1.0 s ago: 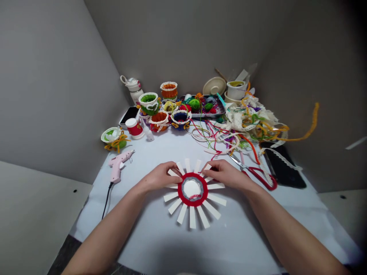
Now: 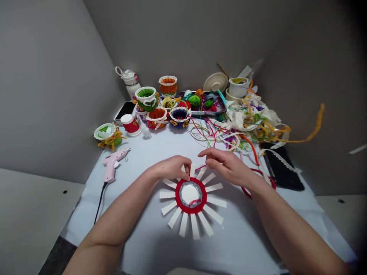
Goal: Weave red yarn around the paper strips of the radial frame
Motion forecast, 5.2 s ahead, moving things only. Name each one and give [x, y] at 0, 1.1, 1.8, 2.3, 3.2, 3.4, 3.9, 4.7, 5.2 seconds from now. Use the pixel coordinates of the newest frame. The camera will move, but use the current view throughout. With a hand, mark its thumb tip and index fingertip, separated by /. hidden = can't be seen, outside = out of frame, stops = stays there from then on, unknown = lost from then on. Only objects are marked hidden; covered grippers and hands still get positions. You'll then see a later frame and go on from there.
white paper radial frame with red woven ring: [191, 196] [194, 198] [193, 197] [193, 185] [190, 192] [189, 187] [188, 186] [200, 190] [195, 196]
red yarn strand: [201, 167] [215, 159] [207, 171] [203, 169] [206, 168] [206, 165] [208, 167] [219, 159] [210, 173]
left hand: [189, 180]/[189, 176] [194, 181]/[199, 169] [193, 180]/[196, 170] [189, 170]/[189, 161] [190, 177]/[193, 167] [189, 173]/[190, 163] [188, 172]/[189, 163] [193, 177]/[194, 160] [193, 180]/[198, 171]
right hand: [205, 159]/[199, 158] [201, 173]/[210, 180] [210, 163]/[217, 172] [209, 168]/[220, 175] [213, 166]/[213, 171] [216, 165]/[214, 169] [218, 163]/[212, 160] [210, 170]/[216, 179] [213, 167]/[214, 173]

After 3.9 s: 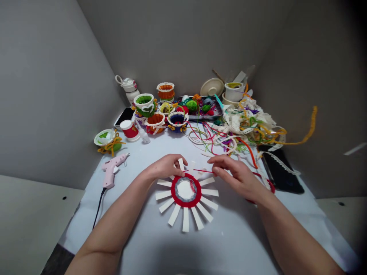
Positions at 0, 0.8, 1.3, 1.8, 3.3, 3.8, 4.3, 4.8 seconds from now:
white paper radial frame with red woven ring: [186, 190] [197, 195] [193, 201] [191, 195] [190, 197] [197, 191] [196, 207] [194, 204]
red yarn strand: [204, 171] [216, 163] [207, 177] [207, 174] [207, 174] [215, 161] [215, 164] [207, 175]
left hand: [186, 176]/[187, 167] [190, 181]/[192, 164] [191, 184]/[196, 175] [187, 178]/[189, 172] [190, 179]/[193, 168] [190, 178]/[190, 163] [197, 194]/[200, 171] [191, 185]/[196, 171]
right hand: [214, 167]/[209, 164] [207, 173]/[213, 183] [210, 171]/[211, 177] [213, 172]/[216, 178] [213, 173]/[215, 179] [208, 172]/[214, 180] [202, 183]/[210, 191] [213, 170]/[214, 176]

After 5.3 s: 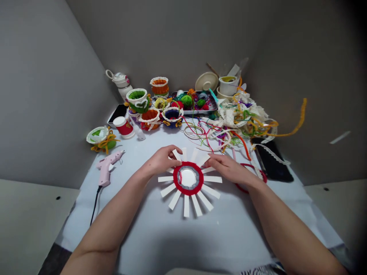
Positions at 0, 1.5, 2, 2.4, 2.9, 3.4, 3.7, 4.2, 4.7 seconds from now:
white paper radial frame with red woven ring: [188, 179] [184, 177] [189, 194] [188, 200] [186, 188] [186, 176] [186, 184] [185, 182] [187, 173]
red yarn strand: [204, 165] [203, 166] [210, 158] [209, 160] [200, 167] [200, 165] [211, 155] [201, 163] [204, 163]
left hand: [182, 164]/[182, 156] [180, 163]/[180, 155] [185, 179]/[187, 158] [187, 182]/[194, 167] [183, 172]/[186, 161] [179, 165]/[179, 157] [184, 169]/[186, 151] [184, 168]/[191, 159] [182, 160]/[185, 152]
right hand: [204, 161]/[210, 169] [206, 163]/[213, 172] [200, 174]/[210, 182] [198, 175]/[208, 181] [207, 163]/[209, 168] [198, 164]/[204, 173] [198, 170]/[203, 178] [206, 160]/[209, 167] [206, 159]/[210, 169]

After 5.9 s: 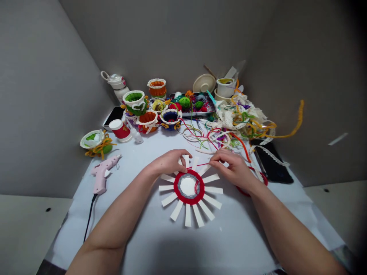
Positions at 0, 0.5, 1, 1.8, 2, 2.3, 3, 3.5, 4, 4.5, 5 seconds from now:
white paper radial frame with red woven ring: [189, 186] [189, 174] [191, 178] [189, 187] [191, 188] [191, 182] [193, 188] [189, 192] [191, 181] [193, 186] [191, 187]
red yarn strand: [203, 164] [198, 160] [207, 164] [204, 164] [206, 164] [207, 161] [217, 156] [205, 170] [205, 164] [216, 156] [205, 165]
left hand: [186, 172]/[192, 160] [184, 162]/[186, 154] [186, 164]/[187, 151] [189, 174]/[194, 164] [190, 175]/[194, 166] [189, 170]/[192, 161] [190, 170]/[193, 158] [191, 176]/[197, 168] [190, 166]/[192, 159] [192, 170]/[193, 159] [191, 171]/[195, 164]
right hand: [211, 161]/[212, 167] [208, 156]/[214, 165] [205, 162]/[216, 172] [209, 159]/[212, 166] [211, 158]/[215, 165] [214, 156]/[215, 162] [204, 169]/[214, 176] [208, 165]/[212, 172] [212, 160]/[217, 169] [204, 169]/[214, 178] [208, 162]/[215, 170]

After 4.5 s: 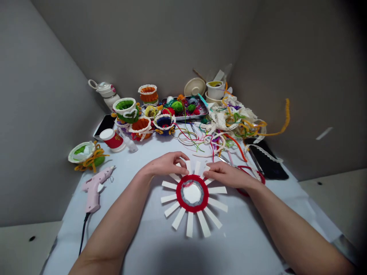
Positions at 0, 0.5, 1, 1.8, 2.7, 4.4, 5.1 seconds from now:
white paper radial frame with red woven ring: [192, 193] [190, 193] [190, 186] [193, 190] [190, 176] [195, 185] [191, 183]
red yarn strand: [212, 159] [203, 170] [203, 166] [214, 156] [204, 162] [213, 160] [208, 163]
left hand: [190, 176]/[190, 164] [189, 177]/[193, 168] [187, 170]/[188, 163] [192, 176]/[196, 162] [186, 163]/[186, 158] [193, 170]/[196, 160] [189, 167]/[191, 159]
right hand: [202, 174]/[212, 182] [205, 166]/[213, 174] [208, 162]/[215, 171] [202, 173]/[210, 181] [208, 160]/[220, 170] [212, 162]/[216, 174] [214, 161]/[220, 168]

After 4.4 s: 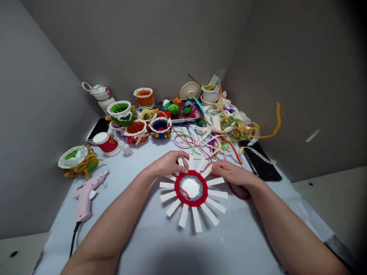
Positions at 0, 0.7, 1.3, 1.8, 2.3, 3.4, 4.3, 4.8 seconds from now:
white paper radial frame with red woven ring: [191, 189] [188, 187] [190, 189] [191, 199] [188, 190] [188, 176] [187, 192] [179, 188]
red yarn strand: [209, 163] [204, 166] [202, 173] [198, 177] [204, 168] [203, 159] [203, 168] [194, 171]
left hand: [189, 173]/[192, 163] [185, 170]/[187, 162] [185, 173]/[187, 158] [191, 180]/[196, 169] [186, 172]/[189, 163] [182, 163]/[180, 156] [186, 174]/[190, 166] [174, 172]/[174, 166]
right hand: [208, 166]/[212, 178] [210, 164]/[216, 171] [203, 173]/[217, 178] [202, 176]/[213, 182] [208, 167]/[215, 174] [204, 164]/[216, 174] [205, 167]/[212, 171] [202, 170]/[205, 177]

